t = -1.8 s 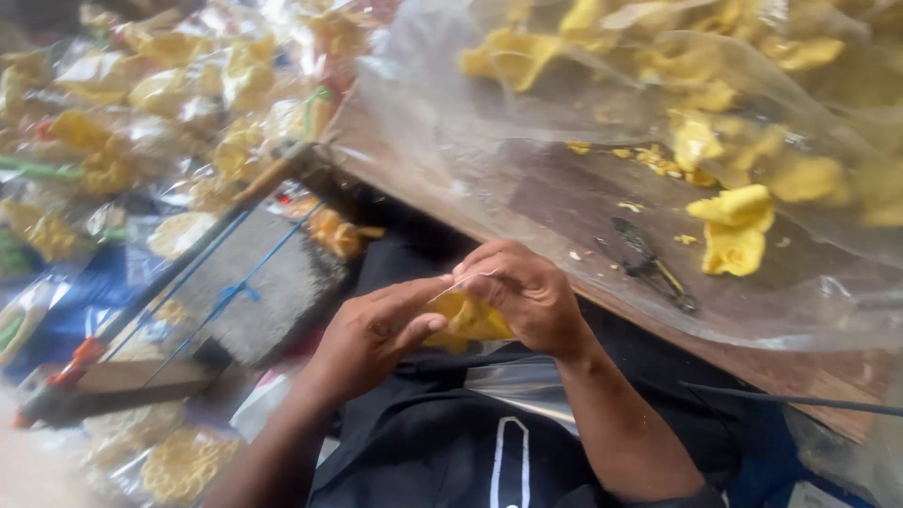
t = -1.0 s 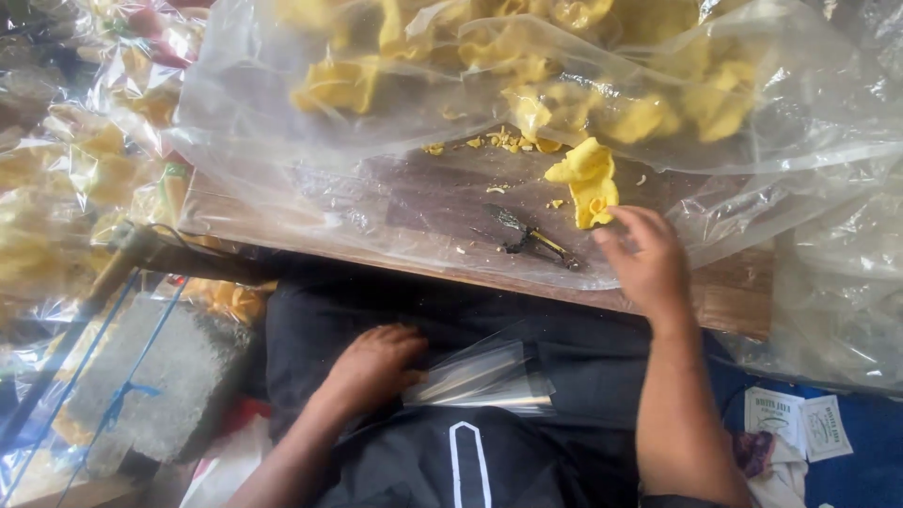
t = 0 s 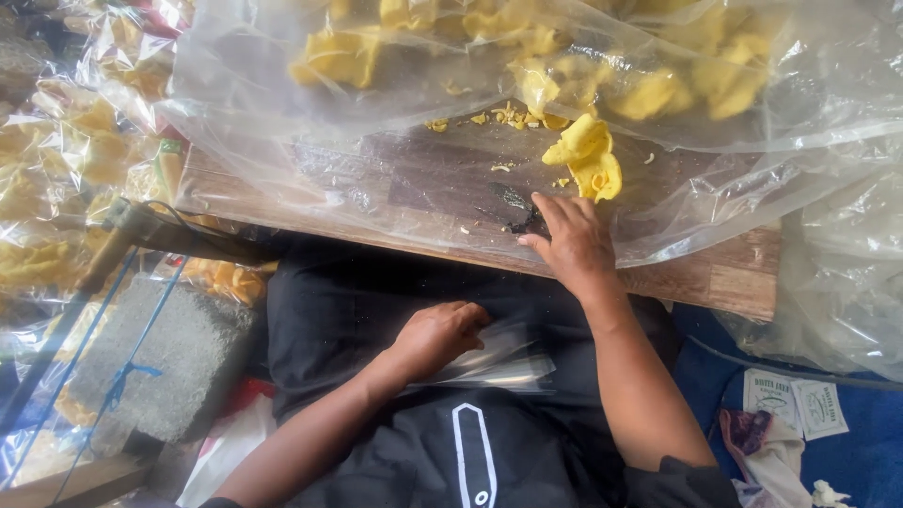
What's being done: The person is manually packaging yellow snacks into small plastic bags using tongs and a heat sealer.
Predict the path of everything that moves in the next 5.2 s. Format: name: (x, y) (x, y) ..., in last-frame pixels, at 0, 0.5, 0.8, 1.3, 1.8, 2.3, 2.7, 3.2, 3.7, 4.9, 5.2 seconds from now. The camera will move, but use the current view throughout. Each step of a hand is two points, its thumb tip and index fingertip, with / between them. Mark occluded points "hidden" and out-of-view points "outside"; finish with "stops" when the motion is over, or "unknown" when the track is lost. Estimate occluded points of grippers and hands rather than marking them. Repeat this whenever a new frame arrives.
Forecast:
small metal tongs: (526, 216) (657, 229) (623, 210) (632, 204) (609, 200) (614, 187) (593, 190) (543, 164) (525, 183) (613, 138) (600, 53)
large curled yellow cracker: (587, 157) (587, 157) (580, 152) (569, 177) (539, 188) (528, 191) (516, 200) (477, 188) (461, 203) (406, 295) (413, 323)
small clear plastic bag: hidden hidden (488, 346) (482, 321) (441, 259) (440, 233) (446, 235) (448, 247) (440, 237) (407, 286) (419, 310)
left hand: (479, 349)/(481, 323) (476, 355)/(481, 323) (471, 340)/(474, 322) (468, 306)/(464, 307) (431, 267)/(421, 256) (421, 237)/(406, 224) (430, 243)/(418, 222) (451, 221)/(438, 209) (436, 206)/(443, 200) (399, 241)/(397, 237) (422, 262)/(419, 259)
right hand: (522, 241)/(532, 193) (636, 257)/(670, 233) (616, 230)/(637, 215) (631, 228)/(645, 204) (613, 226)/(620, 195) (620, 215)/(631, 173) (606, 212)/(608, 174) (558, 177)/(554, 146) (541, 195)/(536, 164) (605, 165)/(625, 146) (592, 74)/(609, 58)

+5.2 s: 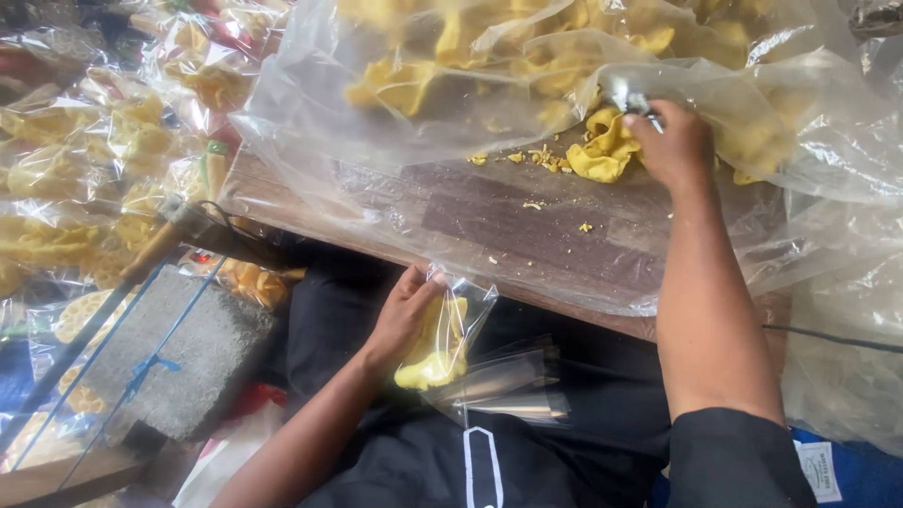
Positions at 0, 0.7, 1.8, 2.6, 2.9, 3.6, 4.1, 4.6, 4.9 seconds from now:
small metal tongs: (635, 103) (581, 116) (521, 199) (530, 247) (570, 232) (569, 248) stops
large curled yellow cracker: (436, 343) (432, 379) (409, 334) (415, 316) (403, 310) (431, 335) (426, 313) (387, 316) (379, 314)
small clear plastic bag: (443, 330) (435, 360) (419, 327) (424, 315) (402, 296) (430, 324) (426, 305) (392, 308) (383, 305)
small yellow cracker piece: hidden (480, 161) (482, 194) (448, 282) (409, 253) (425, 296) (427, 274) hidden hidden
left hand: (451, 283)/(447, 280) (424, 315)/(446, 308) (437, 352)/(412, 284) (440, 338)/(422, 266) (410, 316)/(398, 255) (406, 285)/(412, 283) (389, 277)/(389, 266) (355, 264)/(365, 258) (334, 263)/(349, 259)
right hand: (627, 122)/(643, 109) (570, 136)/(588, 117) (533, 220)/(530, 199) (552, 281)/(540, 238) (548, 249)/(561, 212) (430, 273)/(438, 241) (447, 253)/(458, 235) (434, 278)/(424, 266) (432, 258)/(424, 260)

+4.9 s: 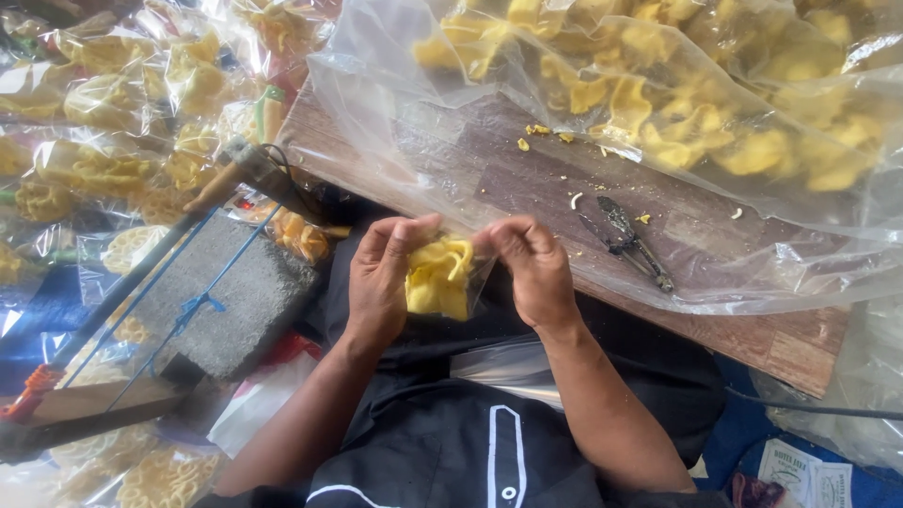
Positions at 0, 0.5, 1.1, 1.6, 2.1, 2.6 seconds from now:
large curled yellow cracker: (439, 279) (378, 275) (236, 308) (239, 324) (232, 312) (226, 312)
small clear plastic bag: (443, 271) (381, 267) (229, 306) (229, 317) (221, 306) (217, 305)
left hand: (401, 222)/(415, 220) (308, 253)/(310, 255) (179, 345)/(161, 325) (145, 353)/(128, 354) (131, 341)/(121, 351) (120, 332)/(113, 344)
right hand: (497, 229)/(487, 230) (430, 213)/(445, 213) (268, 255)/(251, 248) (213, 246)/(232, 232) (202, 228)/(232, 218) (202, 226)/(232, 215)

